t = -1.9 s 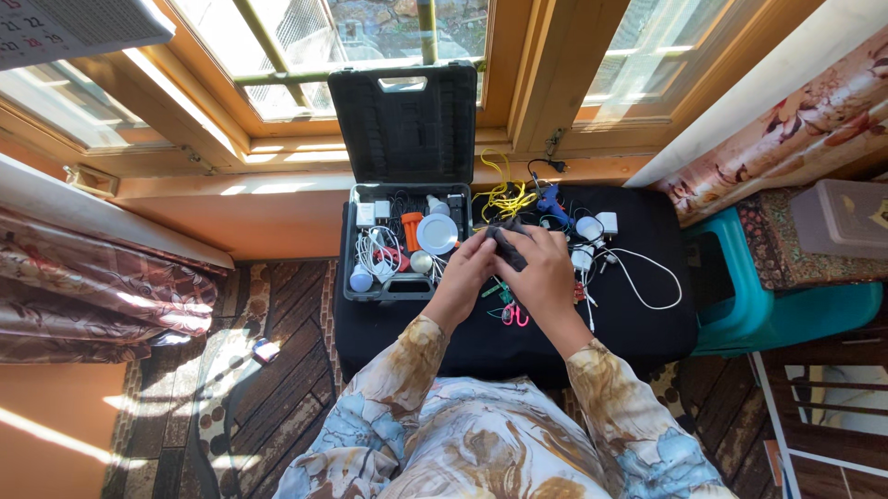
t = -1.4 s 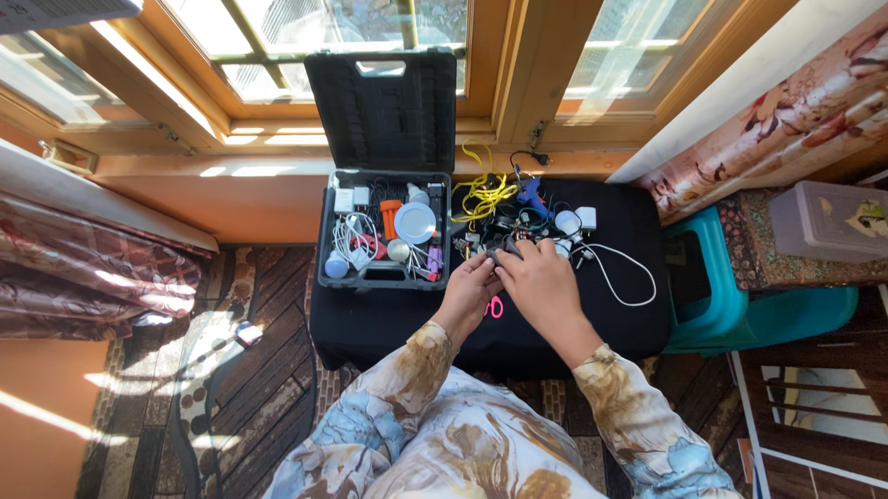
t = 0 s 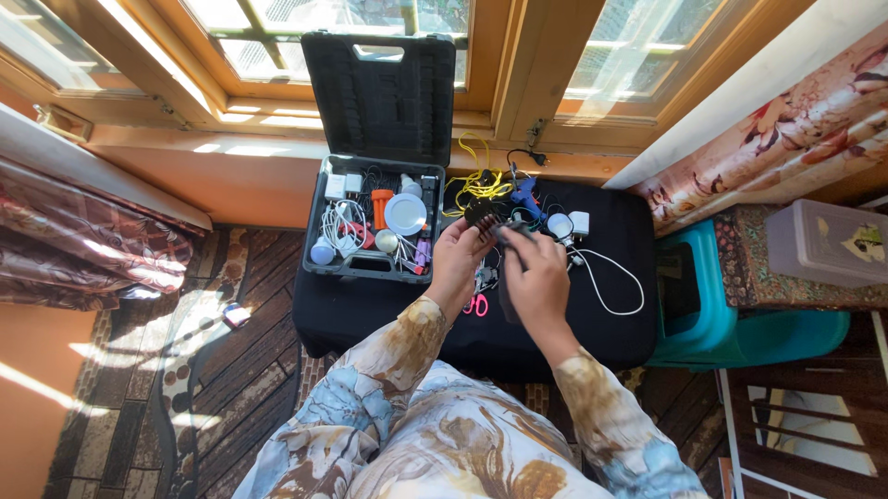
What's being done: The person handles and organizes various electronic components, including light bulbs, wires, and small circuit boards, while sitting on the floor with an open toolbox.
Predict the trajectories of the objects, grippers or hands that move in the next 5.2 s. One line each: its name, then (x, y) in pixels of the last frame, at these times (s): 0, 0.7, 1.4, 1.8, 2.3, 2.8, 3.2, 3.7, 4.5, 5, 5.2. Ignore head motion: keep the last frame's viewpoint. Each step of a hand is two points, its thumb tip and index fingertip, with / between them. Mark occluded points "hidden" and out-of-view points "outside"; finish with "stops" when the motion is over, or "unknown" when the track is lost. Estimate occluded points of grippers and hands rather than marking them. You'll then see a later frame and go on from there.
dark gray cloth: (511, 263) (500, 260) (495, 244) (500, 217) (500, 258) (503, 221) (503, 219) (504, 234) (491, 228) (485, 229) (523, 242)
left hand: (475, 226)/(480, 217) (474, 236)/(474, 216) (462, 228)/(468, 216) (474, 220)/(475, 210) (469, 215)/(471, 195) (468, 204)/(494, 195) (461, 207)/(484, 192) (464, 212)/(484, 196) (462, 219)/(485, 208) (457, 222)/(481, 211) (451, 218)/(475, 206)
right hand: (508, 250)/(506, 230) (484, 219)/(499, 221) (486, 241)/(494, 234) (488, 233)/(484, 212) (493, 225)/(489, 211) (492, 234)/(491, 220) (489, 222)/(498, 210) (490, 225)/(499, 216) (481, 240)/(476, 222) (482, 247)/(478, 231) (513, 240)/(514, 224)

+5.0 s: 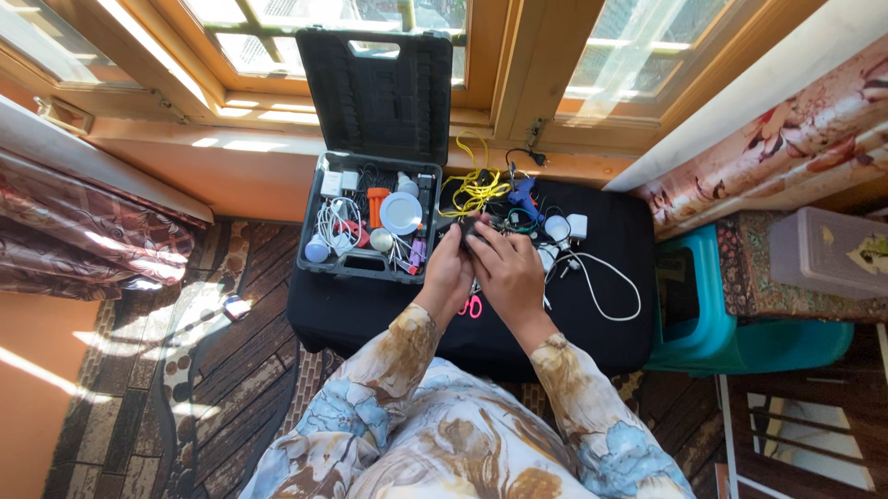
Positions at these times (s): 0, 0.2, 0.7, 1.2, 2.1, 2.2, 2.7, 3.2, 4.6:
dark gray cloth: (479, 236) (517, 250) (515, 252) (485, 296) (482, 256) (481, 258) (483, 258) (493, 247) (492, 237)
left hand: (453, 226)/(477, 215) (446, 222)/(471, 210) (448, 225)/(476, 214) (430, 219)/(459, 206) (444, 211)/(455, 212) (445, 214)/(454, 211) (444, 208)/(458, 205) (448, 209)/(459, 208) (452, 225)/(461, 217)
right hand: (475, 254)/(471, 237) (507, 247)/(508, 231) (506, 241)/(509, 228) (469, 267)/(471, 250) (463, 242)/(475, 218) (464, 239)/(477, 216) (465, 236)/(478, 211) (495, 209)/(505, 198) (482, 220)/(480, 212)

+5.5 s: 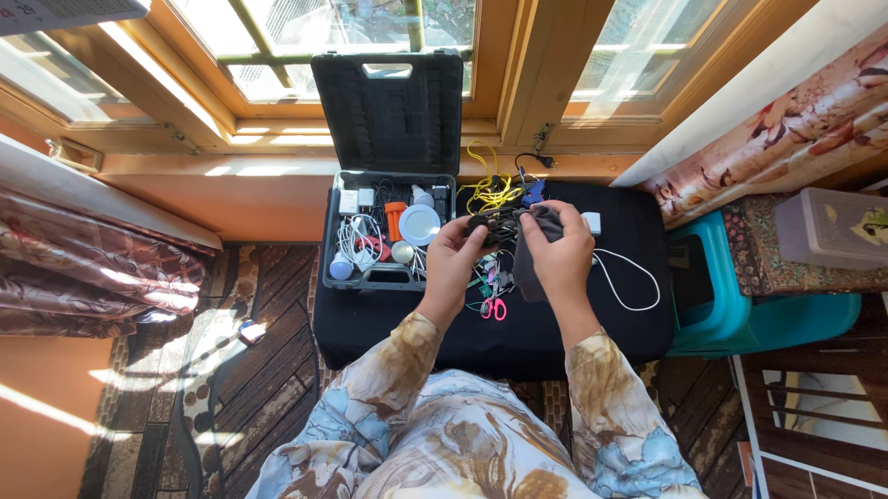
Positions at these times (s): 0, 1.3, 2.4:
black clipper comb attachment: (493, 227) (511, 238) (480, 271)
dark gray cloth: (534, 255) (530, 288) (556, 303)
left hand: (482, 229)/(486, 220) (499, 253)/(492, 233) (466, 257)/(488, 256)
right hand: (526, 217)/(539, 209) (520, 257)/(526, 242) (553, 278)/(565, 268)

